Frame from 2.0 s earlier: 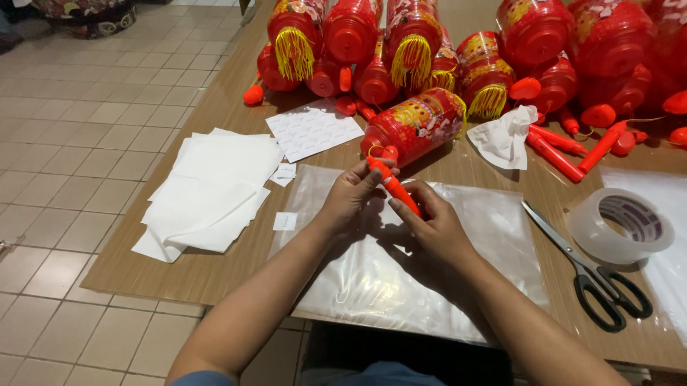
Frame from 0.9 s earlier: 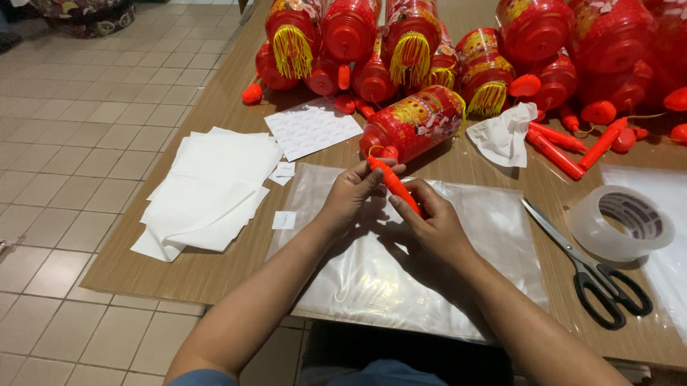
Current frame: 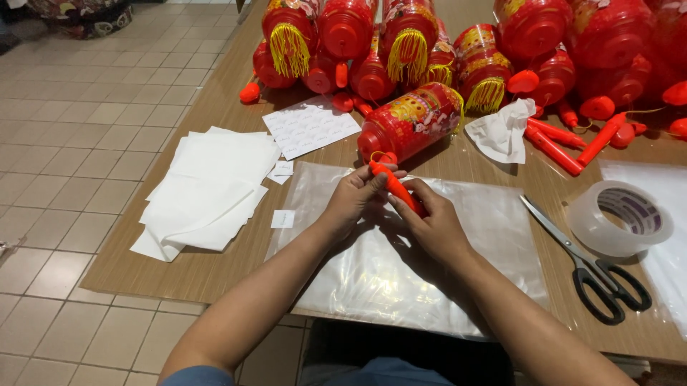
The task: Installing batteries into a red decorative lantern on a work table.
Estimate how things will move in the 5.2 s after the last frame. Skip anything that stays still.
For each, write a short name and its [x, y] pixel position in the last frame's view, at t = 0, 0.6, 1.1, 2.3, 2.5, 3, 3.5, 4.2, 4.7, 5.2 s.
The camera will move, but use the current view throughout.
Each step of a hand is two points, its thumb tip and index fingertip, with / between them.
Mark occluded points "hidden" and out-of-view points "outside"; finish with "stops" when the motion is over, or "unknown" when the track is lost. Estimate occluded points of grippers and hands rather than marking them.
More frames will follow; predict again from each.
left hand: [389, 170]/[397, 166] [389, 177]/[403, 169] [383, 166]/[398, 164] [384, 163]/[397, 162] [387, 165]/[399, 164] [386, 165]/[405, 166] [381, 169]/[405, 171] [374, 162]/[394, 163] [375, 162]/[396, 159] [381, 164]/[381, 160]
right hand: [388, 200]/[393, 191] [391, 193]/[388, 193] [387, 190]/[384, 185] [387, 193]/[392, 190] [387, 194]/[392, 190] [402, 186]/[394, 206] [397, 200]/[393, 197] [399, 195]/[395, 197] [402, 189]/[392, 199] [395, 195]/[390, 207]

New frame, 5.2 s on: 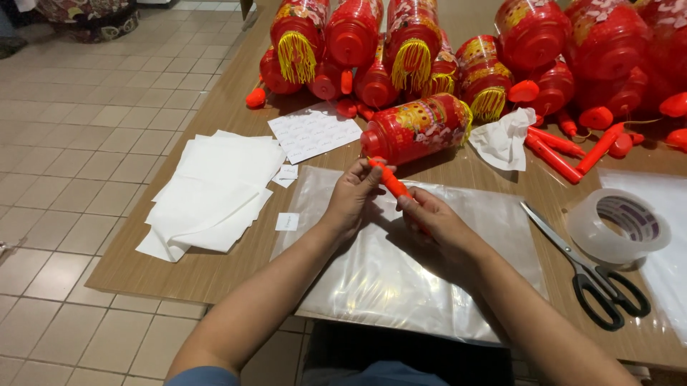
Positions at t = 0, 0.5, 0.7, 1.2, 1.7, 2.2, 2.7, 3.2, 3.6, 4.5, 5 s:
right hand: [398, 197]/[393, 209] [404, 195]/[396, 204] [408, 189]/[392, 212] [402, 190]/[394, 198] [411, 185]/[393, 205] [407, 189]/[395, 203] [402, 196]/[401, 193] [409, 186]/[393, 200] [405, 193]/[398, 194] [399, 193]/[401, 187] [400, 192]/[399, 186]

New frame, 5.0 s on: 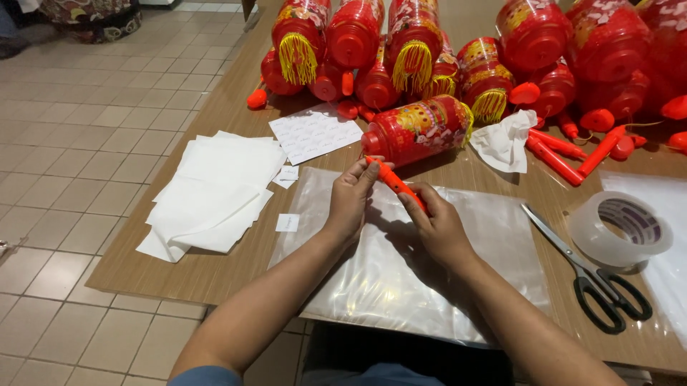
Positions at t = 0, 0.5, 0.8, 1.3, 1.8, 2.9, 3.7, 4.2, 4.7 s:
red lantern battery handle: [399, 188] [397, 188] [395, 194] [401, 198] [403, 195] [398, 195] [402, 200] stops
left hand: [379, 160]/[383, 156] [380, 161]/[381, 158] [384, 165]/[381, 163] [378, 161]/[399, 162] [386, 166]/[397, 165] [383, 163]/[392, 164] [386, 165]/[401, 161] [388, 169]/[398, 167] [381, 170]/[402, 173]
right hand: [401, 195]/[400, 189] [400, 196]/[395, 195] [398, 202]/[390, 200] [399, 201]/[391, 214] [407, 194]/[394, 206] [402, 198]/[391, 203] [394, 194]/[381, 212] [404, 203]/[393, 212] [416, 197]/[393, 220]

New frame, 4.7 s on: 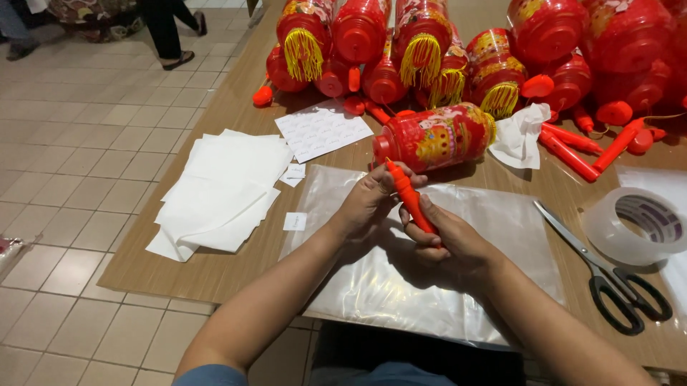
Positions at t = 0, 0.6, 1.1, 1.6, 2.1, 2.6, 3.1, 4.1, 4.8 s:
left hand: [389, 168]/[410, 170] [383, 167]/[407, 166] [388, 164]/[414, 158] [392, 168]/[405, 164] [392, 164]/[406, 161] [394, 162]/[412, 151] [392, 167]/[414, 164] [397, 170]/[407, 164] [396, 167]/[407, 163]
right hand: [425, 195]/[401, 218] [413, 201]/[407, 203] [422, 186]/[401, 206] [414, 194]/[395, 216] [400, 199]/[403, 201] [413, 187]/[401, 208] [413, 186]/[397, 216] [413, 198]/[404, 197] [411, 198]/[398, 202]

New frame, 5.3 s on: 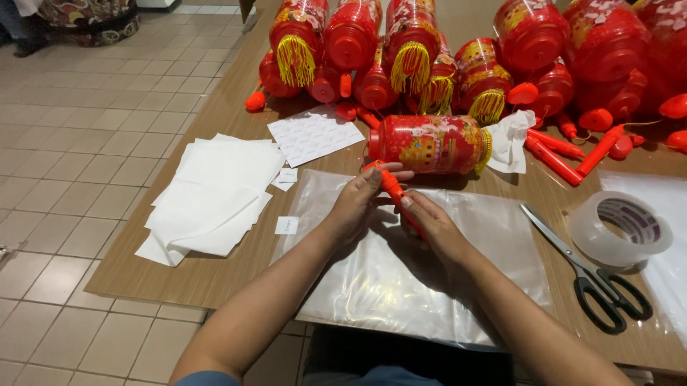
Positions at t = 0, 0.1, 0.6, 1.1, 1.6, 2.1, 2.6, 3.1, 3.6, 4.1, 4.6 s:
red lantern battery handle: [400, 200] [402, 200] [396, 195] [393, 201] [398, 195] [402, 200] [400, 197] [402, 203] [398, 195] [411, 212] [403, 193]
left hand: [383, 164]/[400, 165] [385, 167]/[398, 165] [388, 174]/[394, 173] [391, 172]/[386, 180] [389, 169]/[396, 170] [387, 171]/[400, 169] [383, 169]/[401, 162] [388, 175]/[396, 166] [385, 171]/[395, 168] [387, 173]/[406, 172] [389, 170]/[396, 168]
right hand: [403, 196]/[390, 206] [403, 195]/[390, 207] [395, 201]/[386, 200] [389, 213]/[394, 206] [397, 202]/[390, 204] [403, 195]/[387, 205] [404, 199]/[391, 204] [406, 197]/[391, 208] [396, 199]/[390, 204] [414, 193]/[393, 218] [404, 195]/[398, 205]

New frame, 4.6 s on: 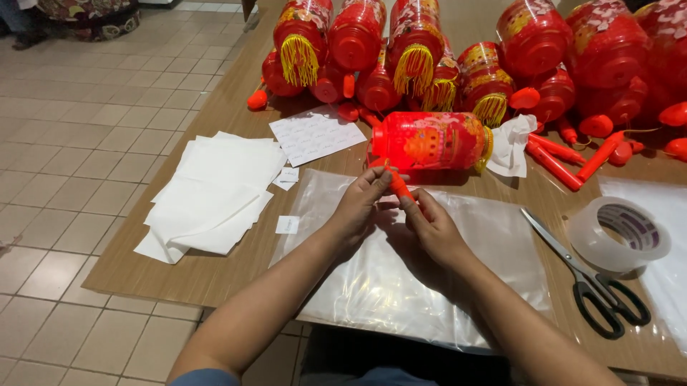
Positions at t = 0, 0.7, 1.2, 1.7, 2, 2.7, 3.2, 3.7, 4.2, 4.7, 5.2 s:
red lantern battery handle: [405, 196] [412, 215] [411, 214] [409, 210] [406, 207] [411, 214] [406, 219] [401, 203] [407, 211] [403, 202] [405, 211]
left hand: [392, 173]/[399, 172] [397, 183]/[407, 184] [400, 182]/[414, 179] [378, 166]/[390, 176] [378, 166]/[388, 176] [408, 196]/[406, 190] [395, 180]/[404, 179] [396, 179]/[394, 176] [393, 178]/[402, 176] [396, 177]/[389, 185] [391, 174]/[399, 172]
right hand: [406, 199]/[400, 208] [409, 194]/[390, 218] [392, 208]/[385, 218] [393, 223]/[394, 224] [395, 218]/[398, 218] [406, 199]/[402, 215] [399, 211]/[395, 242] [400, 216]/[390, 200] [409, 207]/[390, 205] [397, 215]/[401, 205] [404, 201]/[389, 219]

